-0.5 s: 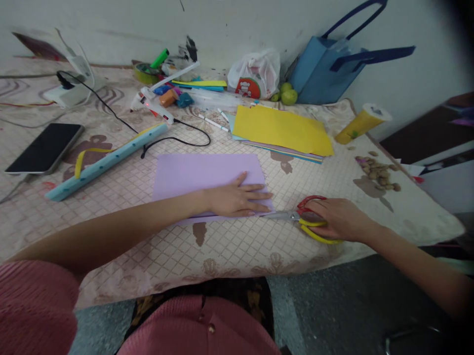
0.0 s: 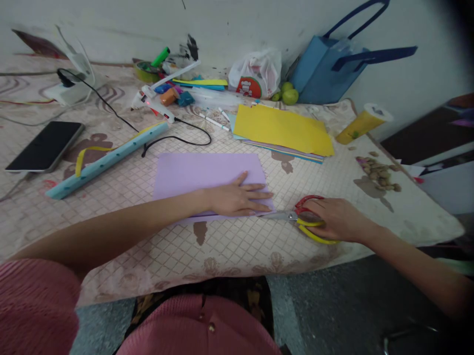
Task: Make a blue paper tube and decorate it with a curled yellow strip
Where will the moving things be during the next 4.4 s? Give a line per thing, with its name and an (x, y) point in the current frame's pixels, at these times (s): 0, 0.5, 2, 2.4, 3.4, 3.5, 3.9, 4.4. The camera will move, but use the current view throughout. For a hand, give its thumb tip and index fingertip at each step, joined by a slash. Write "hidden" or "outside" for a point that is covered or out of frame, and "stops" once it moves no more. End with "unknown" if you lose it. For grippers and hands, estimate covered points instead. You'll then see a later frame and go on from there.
scissors with red and yellow handles: (298, 218) (297, 218) (292, 217) (289, 217) (285, 218) stops
right hand: (306, 225)/(304, 214) (304, 224)/(303, 214) (300, 224)/(299, 213) (298, 223)/(296, 213) (295, 224)/(292, 214) stops

